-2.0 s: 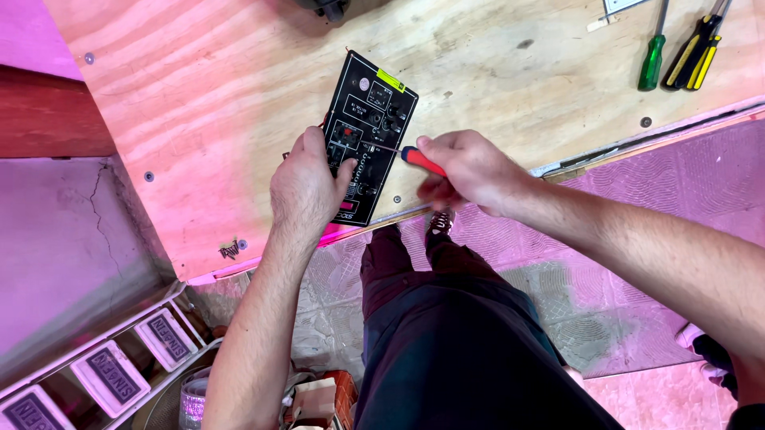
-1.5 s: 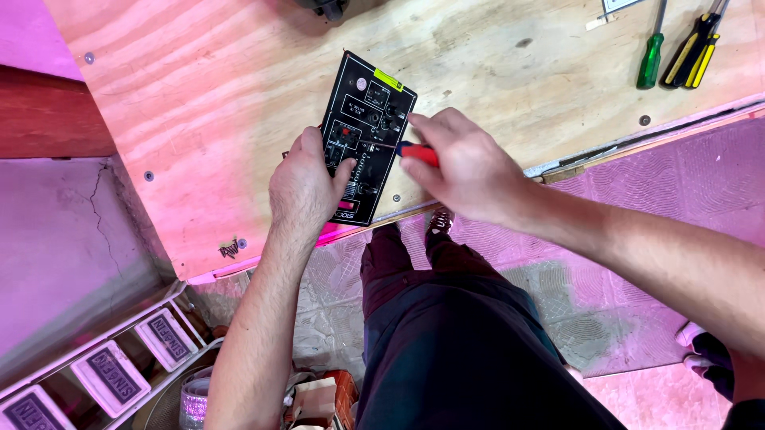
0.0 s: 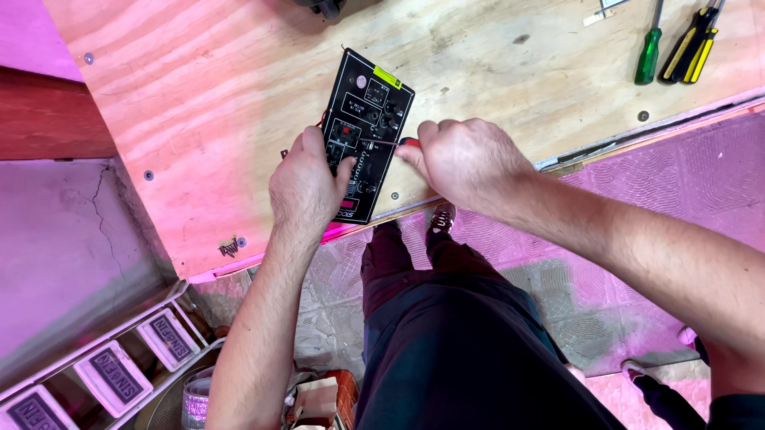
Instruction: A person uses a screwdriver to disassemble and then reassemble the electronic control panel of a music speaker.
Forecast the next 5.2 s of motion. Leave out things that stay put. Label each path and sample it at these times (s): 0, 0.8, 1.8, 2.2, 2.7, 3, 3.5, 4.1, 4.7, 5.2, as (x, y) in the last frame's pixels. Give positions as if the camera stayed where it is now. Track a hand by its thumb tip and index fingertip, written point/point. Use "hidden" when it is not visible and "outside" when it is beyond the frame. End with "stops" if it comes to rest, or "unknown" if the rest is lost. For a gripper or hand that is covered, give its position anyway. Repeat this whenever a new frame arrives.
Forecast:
red and blue screwdriver: (406, 145) (394, 147) (365, 134) (365, 133) (415, 157) (413, 158) (391, 139) (413, 143) (355, 135) (357, 134)
right hand: (401, 157)/(436, 143) (411, 150)/(420, 154) (357, 141)/(362, 133) (357, 140)/(365, 136) (420, 167)/(406, 148) (415, 169)/(403, 149) (410, 143)/(410, 143) (418, 145)/(422, 135) (358, 142)/(361, 132) (357, 144)/(363, 132)

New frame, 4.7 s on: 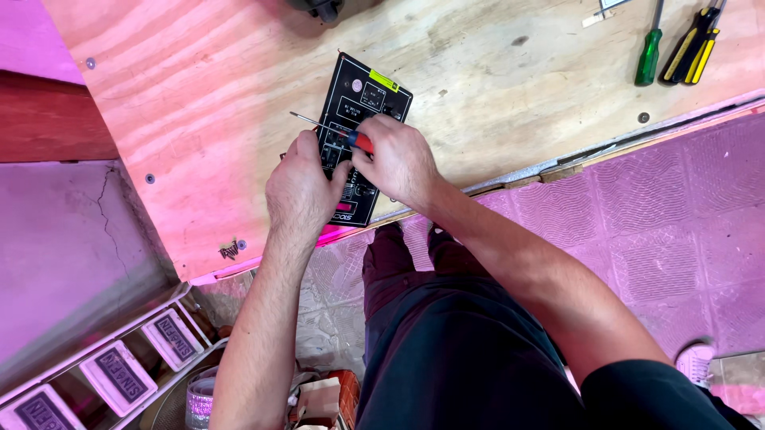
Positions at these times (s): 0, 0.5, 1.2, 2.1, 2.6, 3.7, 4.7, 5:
red and blue screwdriver: (354, 139) (356, 138) (353, 139) (410, 160) (411, 166) (396, 159) (361, 141) (360, 141)
right hand: (357, 146)/(360, 135) (355, 148)/(362, 136) (358, 150)/(362, 137) (407, 171)/(406, 162) (407, 179)/(412, 175) (405, 163)/(415, 170) (355, 148)/(360, 138) (361, 151)/(358, 135)

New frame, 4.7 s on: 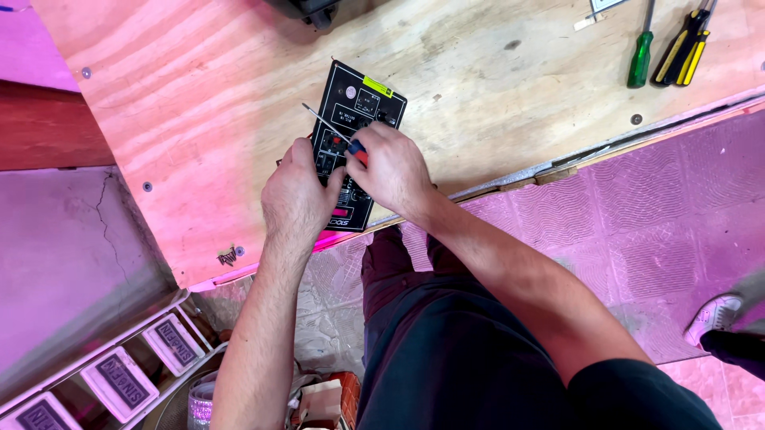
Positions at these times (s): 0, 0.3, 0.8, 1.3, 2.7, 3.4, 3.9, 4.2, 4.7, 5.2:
red and blue screwdriver: (355, 147) (354, 147) (360, 145) (470, 124) (436, 180) (465, 147) (450, 173) (441, 180) (439, 180) (488, 129)
right hand: (350, 154)/(355, 143) (356, 157)/(353, 142) (357, 151)/(362, 140) (465, 134)/(474, 132) (438, 186)/(437, 182) (454, 155)/(450, 149) (443, 176)/(442, 173) (434, 181)/(442, 181) (440, 184)/(443, 182) (473, 135)/(473, 126)

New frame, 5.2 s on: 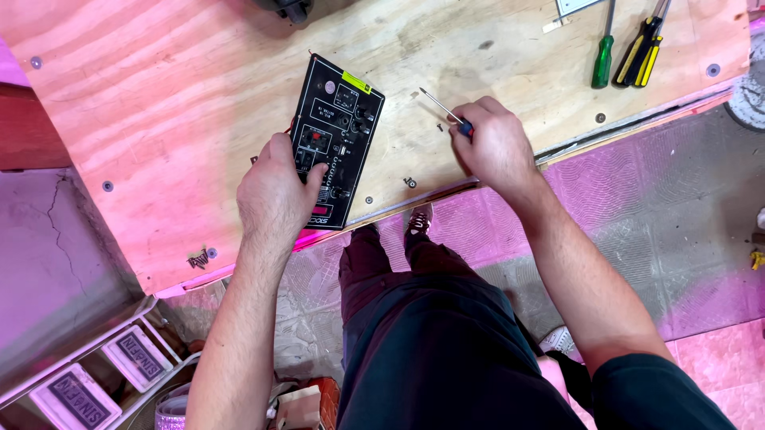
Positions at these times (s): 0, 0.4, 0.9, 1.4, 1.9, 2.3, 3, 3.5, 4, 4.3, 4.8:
red and blue screwdriver: (464, 127) (439, 139) (425, 177) (429, 174) (426, 172) (431, 165) (374, 171) (371, 161) (358, 148) (378, 153) (377, 152)
left hand: (322, 172)/(291, 157) (322, 172)/(290, 159) (321, 172)/(292, 160) (321, 172)/(291, 160) (322, 172)/(292, 160) (321, 172)/(292, 161) (322, 170)/(293, 157) (324, 168)/(298, 154) stops
right hand: (449, 132)/(449, 123) (435, 142)/(440, 139) (421, 181)/(427, 179) (427, 179)/(431, 177) (423, 178)/(427, 173) (424, 172)/(426, 165) (383, 176)/(359, 156) (378, 167)/(353, 148) (383, 157)/(368, 148) (379, 162)/(371, 158) (383, 161)/(376, 139)

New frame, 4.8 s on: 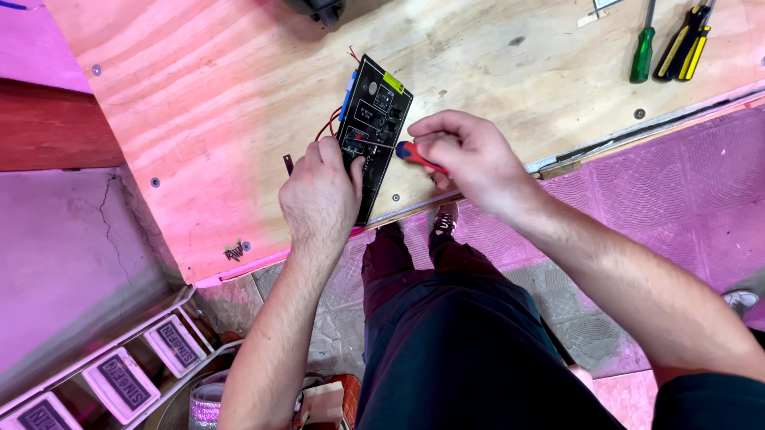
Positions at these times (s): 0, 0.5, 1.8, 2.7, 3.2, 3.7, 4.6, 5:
red and blue screwdriver: (406, 150) (406, 153) (403, 155) (408, 156) (409, 156) (410, 157) (417, 157) (386, 133)
right hand: (412, 159)/(406, 138) (417, 173)/(412, 151) (414, 168)/(409, 160) (416, 165)/(428, 156) (418, 165)/(423, 155) (417, 163)/(425, 157) (415, 172)/(425, 159) (372, 148)/(377, 133)

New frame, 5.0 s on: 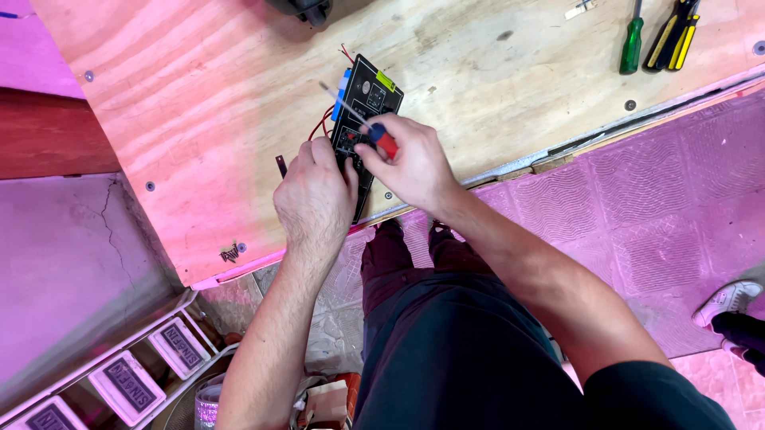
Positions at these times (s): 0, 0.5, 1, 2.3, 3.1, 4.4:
red and blue screwdriver: (375, 133) (355, 131) (355, 134) (348, 144) (348, 141) (449, 169)
right hand: (361, 148)/(366, 133) (348, 143)/(349, 133) (353, 144)/(354, 133) (360, 152)/(365, 143) (362, 151)/(359, 135) (452, 177)/(452, 171)

